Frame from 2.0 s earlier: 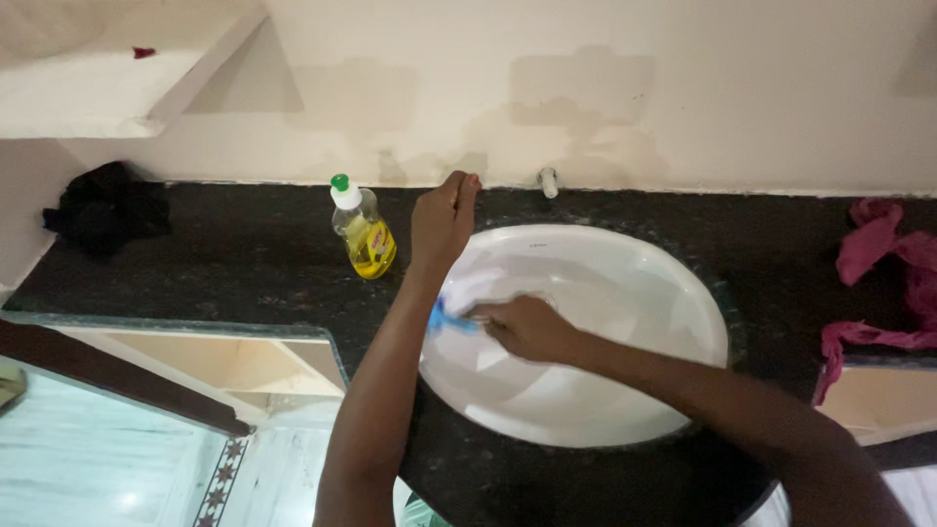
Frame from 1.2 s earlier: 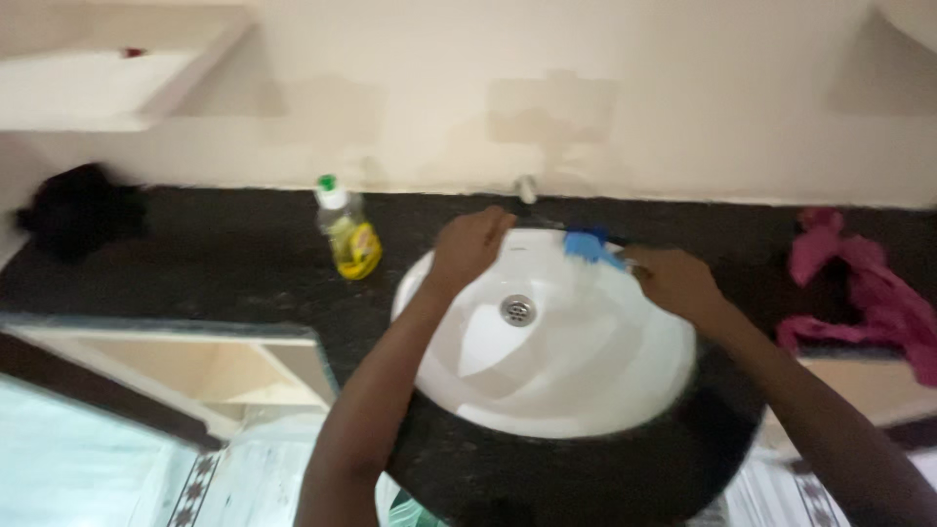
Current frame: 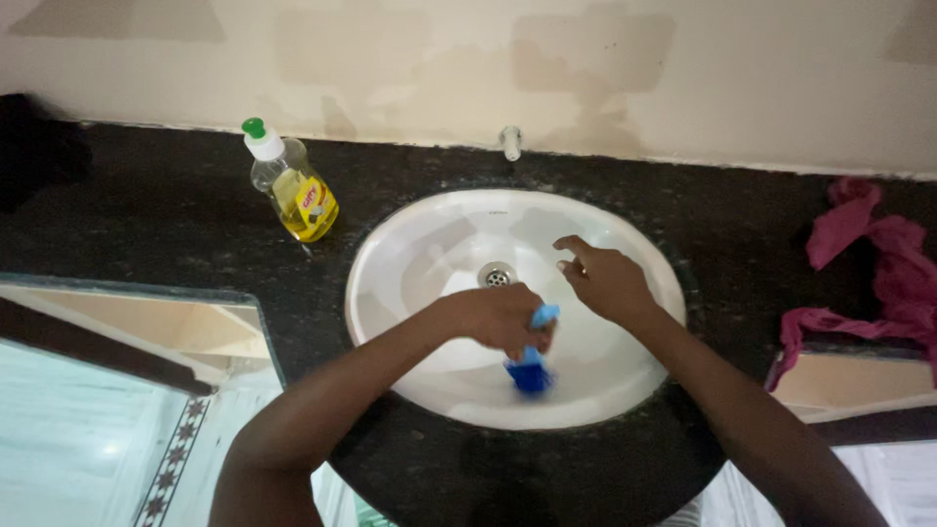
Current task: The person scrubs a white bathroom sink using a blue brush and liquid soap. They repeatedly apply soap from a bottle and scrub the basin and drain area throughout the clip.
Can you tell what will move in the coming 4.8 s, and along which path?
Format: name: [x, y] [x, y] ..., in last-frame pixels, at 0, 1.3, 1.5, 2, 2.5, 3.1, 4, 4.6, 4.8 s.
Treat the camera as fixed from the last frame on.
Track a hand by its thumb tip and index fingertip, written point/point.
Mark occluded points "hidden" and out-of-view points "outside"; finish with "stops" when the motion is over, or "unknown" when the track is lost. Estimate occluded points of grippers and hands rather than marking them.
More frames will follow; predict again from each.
blue scrub brush: [531, 356] [512, 285] [560, 310] [532, 267] [493, 269] [537, 310] [603, 306] [534, 315] [565, 304]
left hand: [523, 334]/[519, 337] [511, 297]/[508, 274] [551, 299]/[560, 296] [525, 264]/[532, 253] [508, 271]/[508, 271] [510, 285]/[508, 277] [519, 239]/[513, 237] stops
right hand: [564, 264]/[561, 245] [562, 260]/[559, 253] [567, 259]/[562, 249] [566, 261]/[561, 253] [556, 259]/[545, 250] [579, 312]/[563, 298] [628, 308]/[628, 297] [566, 300]/[557, 293] [606, 310]/[596, 302]

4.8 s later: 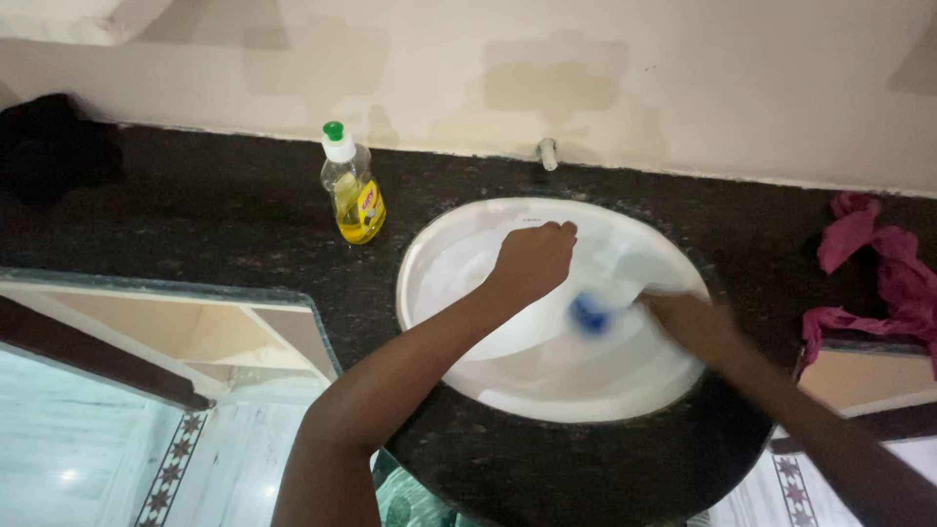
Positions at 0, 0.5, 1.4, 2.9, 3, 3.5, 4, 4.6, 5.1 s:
blue scrub brush: [605, 310] [672, 247] [675, 235] [718, 269] [704, 250] [449, 284] [735, 348] [525, 222] [592, 333]
left hand: [571, 242]/[564, 243] [559, 222]/[557, 209] [534, 179]/[533, 156] [493, 149]/[499, 135] [495, 150]/[500, 137] [494, 146]/[496, 128] [524, 178]/[524, 162] [549, 244]/[553, 219] [596, 333]/[600, 328]
right hand: [646, 315]/[635, 308] [709, 292]/[710, 264] [706, 254]/[696, 228] [772, 294]/[779, 278] [744, 270]/[750, 256] [484, 292]/[474, 276] [797, 389]/[789, 363] [556, 231]/[558, 217] [618, 257]/[619, 231]

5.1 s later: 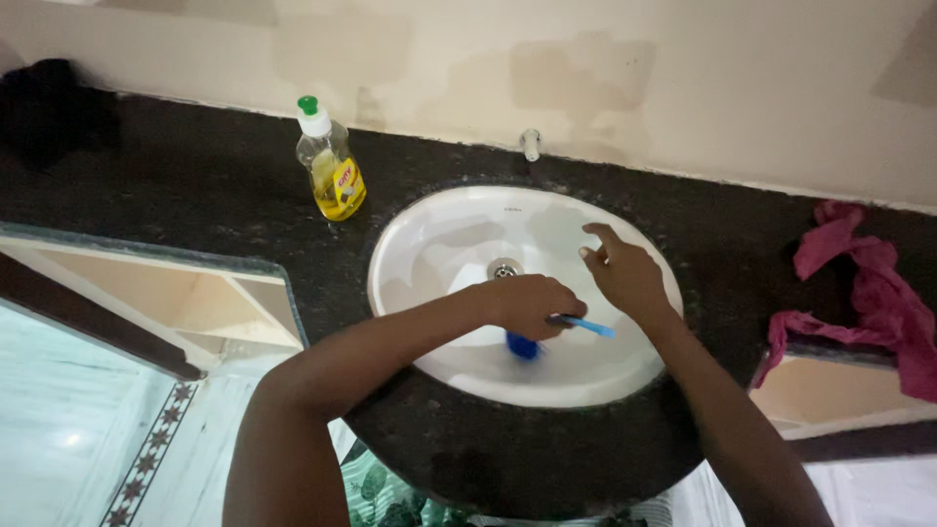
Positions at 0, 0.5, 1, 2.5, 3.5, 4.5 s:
blue scrub brush: [553, 328] [553, 343] [530, 349] [510, 303] [522, 265] [543, 281]
left hand: [557, 328]/[562, 324] [549, 335]/[552, 334] [548, 334]/[537, 333] [508, 308]/[509, 304] [514, 269]/[518, 262] [542, 277]/[544, 279]

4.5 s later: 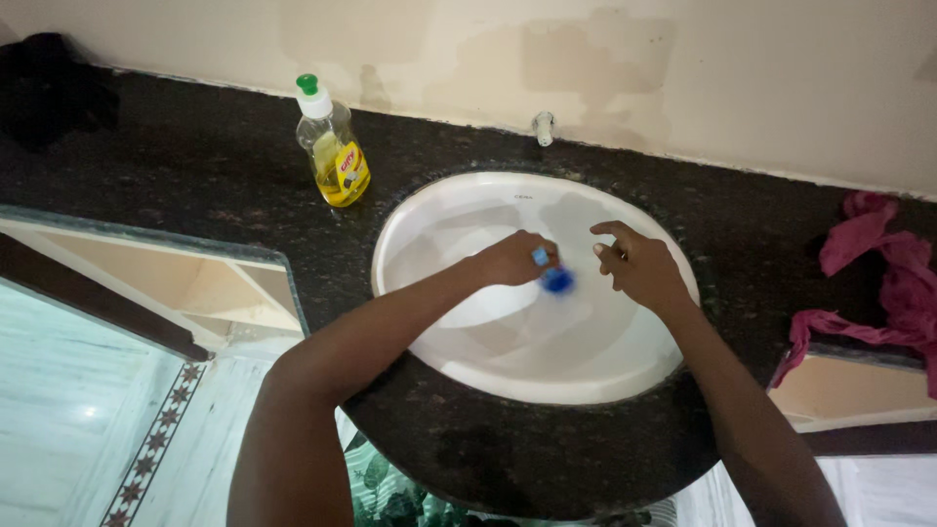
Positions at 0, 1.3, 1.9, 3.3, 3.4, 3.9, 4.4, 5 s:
blue scrub brush: [550, 272] [441, 292] [529, 250] [527, 291] [526, 294] [587, 192] [457, 213] [723, 337]
left hand: [549, 269]/[551, 271] [444, 290]/[446, 282] [514, 257]/[514, 249] [538, 305]/[516, 287] [529, 308]/[520, 284] [421, 136]/[420, 127] [428, 140]/[428, 134] [456, 152]/[462, 151]
right hand: [595, 249]/[593, 234] [630, 229]/[629, 214] [631, 228]/[629, 214] [556, 304]/[527, 260] [559, 303]/[529, 260] [617, 236]/[606, 208] [493, 245]/[473, 221] [765, 394]/[767, 369]

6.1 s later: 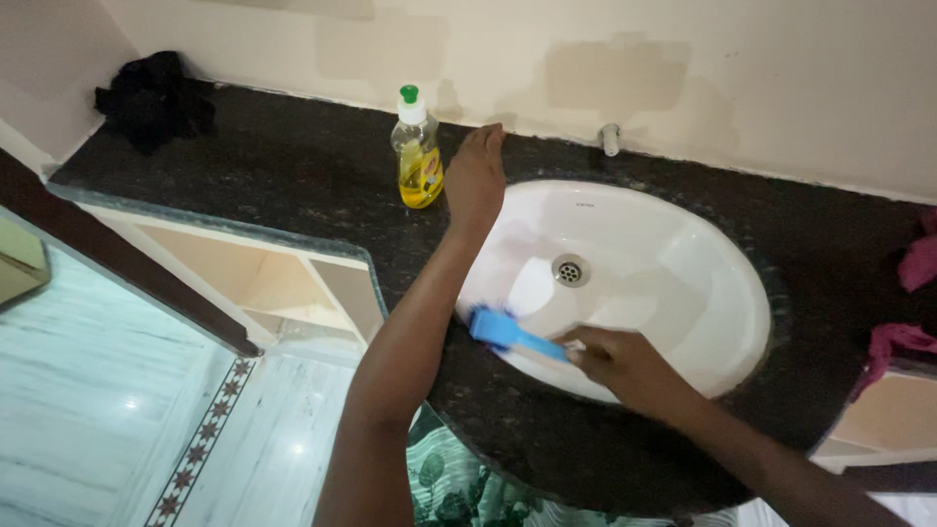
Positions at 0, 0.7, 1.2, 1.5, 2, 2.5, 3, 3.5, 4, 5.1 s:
blue scrub brush: [517, 337] [794, 279] [671, 389] [679, 299] [539, 322] [594, 280] [522, 293] [625, 296] [599, 308] [544, 248]
left hand: [493, 133]/[498, 131] [551, 169]/[540, 182] [575, 182]/[571, 203] [573, 183]/[565, 209] [570, 180]/[560, 202] [574, 185]/[564, 208] [577, 185]/[567, 208] [594, 262]/[609, 242] [623, 307]/[618, 302] [543, 255]/[542, 250]
right hand: [572, 357]/[560, 350] [855, 322]/[831, 285] [739, 432]/[721, 403] [717, 330]/[687, 308] [592, 316]/[568, 313] [617, 292]/[600, 281] [556, 305]/[543, 294] [650, 307]/[639, 275] [710, 239]/[688, 226] [701, 238]/[682, 225]

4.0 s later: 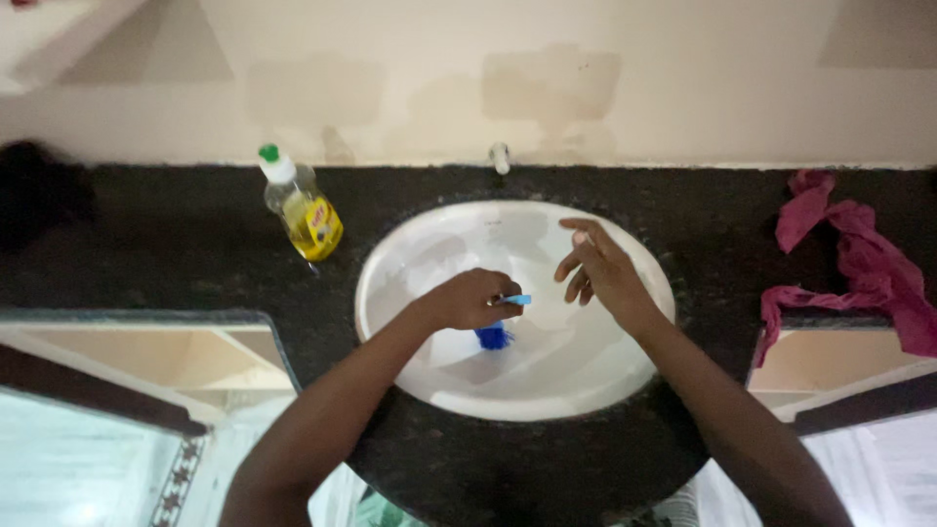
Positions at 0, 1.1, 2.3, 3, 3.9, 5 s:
blue scrub brush: [499, 318] [449, 267] [481, 271] [567, 317] [575, 312] [438, 260]
left hand: [518, 313]/[518, 309] [448, 275]/[448, 269] [481, 294]/[483, 285] [556, 294]/[559, 308] [555, 312]/[557, 310] [460, 253]/[458, 252]

